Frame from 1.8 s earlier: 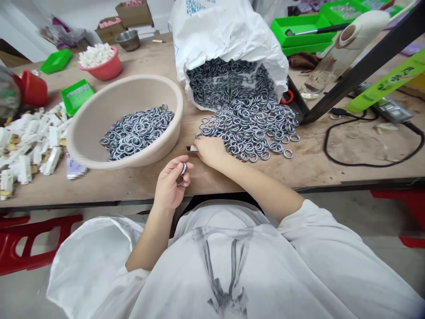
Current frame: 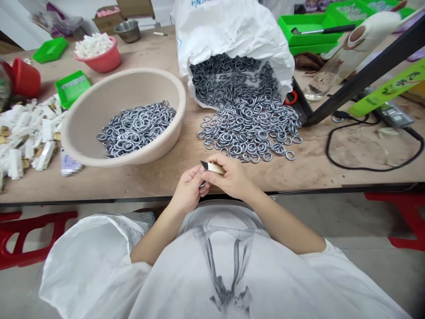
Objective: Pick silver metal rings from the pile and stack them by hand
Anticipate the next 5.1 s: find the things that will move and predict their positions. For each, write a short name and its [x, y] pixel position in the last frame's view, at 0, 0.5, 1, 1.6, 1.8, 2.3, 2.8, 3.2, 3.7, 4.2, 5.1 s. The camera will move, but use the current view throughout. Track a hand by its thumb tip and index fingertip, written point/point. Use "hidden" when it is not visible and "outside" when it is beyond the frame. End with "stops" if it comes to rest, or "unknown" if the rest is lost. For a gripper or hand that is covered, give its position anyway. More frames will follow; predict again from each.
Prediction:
small trimming knife: [212, 167] [208, 145] [220, 159] [209, 173] [219, 151] [203, 141] [213, 167] [208, 175] [210, 177] [234, 150] [222, 166]
bunch of silver rings: [202, 182] [187, 176] [206, 181] [202, 179] [208, 186] [187, 180] [204, 183] [202, 179] [204, 180] [197, 177] [209, 181]
left hand: [210, 167]/[206, 178] [191, 165]/[193, 162] [213, 166]/[213, 178] [209, 165]/[204, 177] [213, 173]/[206, 188] [194, 167]/[195, 168] [209, 165]/[208, 178] [204, 162]/[205, 178] [204, 163]/[205, 180] [202, 164]/[204, 174] [214, 165]/[214, 169]
right hand: [203, 171]/[206, 167] [214, 148]/[213, 147] [209, 164]/[210, 167] [205, 177]/[217, 184] [216, 150]/[224, 164] [204, 145]/[205, 148] [199, 174]/[203, 168] [204, 178]/[218, 185] [201, 181]/[221, 188] [226, 153]/[233, 151] [213, 171]/[212, 170]

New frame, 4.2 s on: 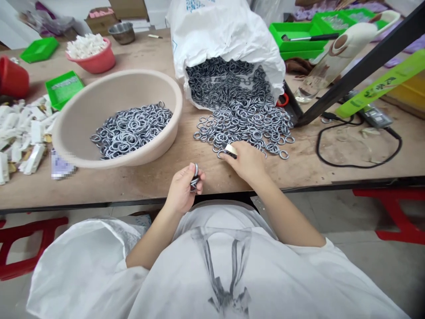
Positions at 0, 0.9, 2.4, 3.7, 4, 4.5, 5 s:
small trimming knife: [230, 151] [219, 166] [215, 174] [225, 166] [224, 167] [216, 171] [226, 154]
bunch of silver rings: [195, 177] [207, 181] [206, 170] [208, 180] [208, 179] [205, 176] [209, 180]
left hand: [199, 164]/[201, 174] [212, 165]/[211, 169] [210, 170]/[211, 160] [214, 168]/[216, 177] [214, 167]/[213, 174] [210, 165]/[208, 173] [216, 171]/[212, 183]
right hand: [223, 153]/[229, 152] [210, 171]/[209, 170] [213, 177]/[220, 182] [215, 169]/[210, 168] [213, 173]/[207, 166] [209, 178]/[220, 181] [223, 155]/[232, 169]

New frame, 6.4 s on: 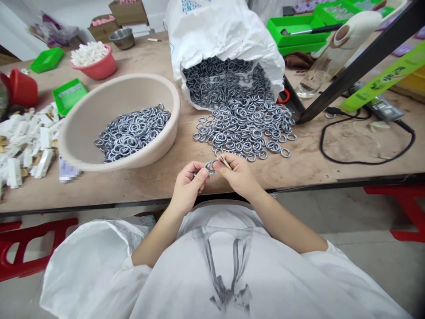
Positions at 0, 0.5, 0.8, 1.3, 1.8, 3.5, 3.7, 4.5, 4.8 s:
small trimming knife: [225, 162] [223, 162] [225, 159] [220, 166] [214, 152] [225, 152] [224, 153] [220, 160] [219, 163]
bunch of silver rings: [202, 173] [197, 177] [202, 180] [201, 178] [188, 173] [183, 170] [111, 127] hidden hidden
silver ring: hidden hidden hidden hidden hidden hidden hidden [202, 141] [205, 150]
left hand: [208, 169]/[205, 172] [211, 174]/[209, 174] [212, 175]/[212, 176] [209, 176]/[210, 177] [188, 159]/[187, 166] [184, 155]/[185, 168] [127, 125]/[110, 102] [203, 146]/[206, 144] [216, 176]/[217, 175]
right hand: [212, 162]/[215, 169] [209, 167]/[210, 167] [215, 159]/[215, 170] [215, 167]/[223, 177] [215, 155]/[218, 153] [223, 152]/[229, 163] [225, 152]/[230, 161] [228, 153]/[228, 158] [212, 168]/[214, 169]

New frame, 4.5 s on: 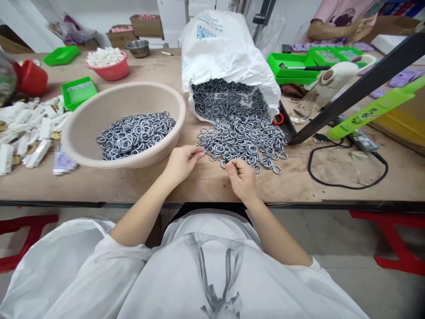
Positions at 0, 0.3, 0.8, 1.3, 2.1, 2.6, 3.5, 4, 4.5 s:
small trimming knife: [217, 170] [215, 172] [219, 170] [222, 174] hidden hidden [221, 171] [219, 186] [217, 180]
silver ring: [201, 150] [203, 159] [209, 182] [207, 181] [153, 149] hidden hidden hidden hidden
bunch of silver rings: hidden hidden hidden hidden hidden [201, 152] [213, 184] [211, 182] [213, 188]
left hand: [202, 155]/[205, 153] [212, 184]/[212, 183] [212, 190]/[209, 190] [209, 190]/[207, 190] [157, 156]/[154, 154] [203, 158]/[204, 151] [214, 192]/[216, 194] [212, 191]/[212, 193] [214, 200]/[213, 202]
right hand: [225, 164]/[225, 168] [208, 176]/[210, 177] [213, 173]/[214, 178] [212, 178]/[215, 186] [219, 163]/[229, 177] [223, 163]/[228, 175] [216, 174]/[219, 179] [210, 188]/[229, 196] [214, 180]/[229, 192]

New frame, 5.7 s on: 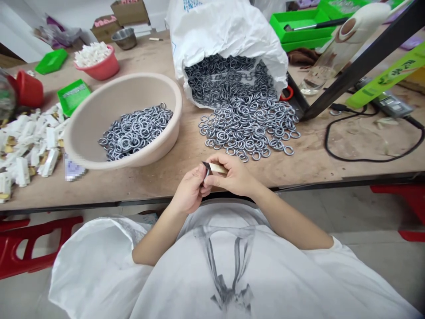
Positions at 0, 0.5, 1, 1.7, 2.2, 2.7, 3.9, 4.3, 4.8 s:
small trimming knife: [214, 167] [209, 176] [209, 173] [217, 147] [214, 164] [212, 175] [218, 158] [217, 159] [213, 174]
bunch of silver rings: [203, 181] [202, 173] [201, 172] [197, 173] [203, 180] [202, 176] stops
left hand: [208, 164]/[205, 179] [200, 158]/[202, 176] [202, 160]/[201, 178] [194, 156]/[204, 165] [209, 163]/[206, 176] [205, 162]/[202, 177] [204, 157]/[211, 173] [209, 162]/[208, 176] [208, 162]/[204, 176]
right hand: [203, 177]/[205, 169] [202, 180]/[214, 183] [206, 168]/[219, 177] [206, 148]/[204, 155] [204, 167]/[203, 168] [204, 179]/[222, 184] [206, 161]/[209, 166] [208, 164]/[209, 167] [204, 178]/[223, 184]

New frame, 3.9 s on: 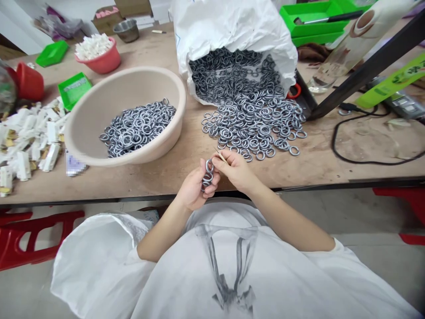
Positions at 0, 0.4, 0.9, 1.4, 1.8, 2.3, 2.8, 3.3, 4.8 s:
small trimming knife: [222, 157] [221, 158] [216, 173] [227, 134] [225, 146] [223, 155] [214, 169] [224, 133] [216, 153]
bunch of silver rings: [208, 175] [209, 175] [207, 174] [202, 173] [198, 173] [205, 174] [205, 180] [195, 176] [207, 178]
left hand: [208, 156]/[215, 172] [213, 161]/[211, 175] [212, 161]/[207, 175] [209, 165]/[208, 176] [200, 155]/[206, 160] [209, 159]/[207, 177] [211, 166]/[208, 186] [199, 160]/[201, 160] [212, 164]/[208, 179]
right hand: [210, 160]/[212, 165] [211, 163]/[212, 165] [208, 177]/[226, 184] [223, 138]/[229, 138] [214, 147]/[215, 152] [213, 161]/[215, 166] [212, 166]/[225, 177] [226, 134]/[227, 133] [217, 154]/[225, 168]

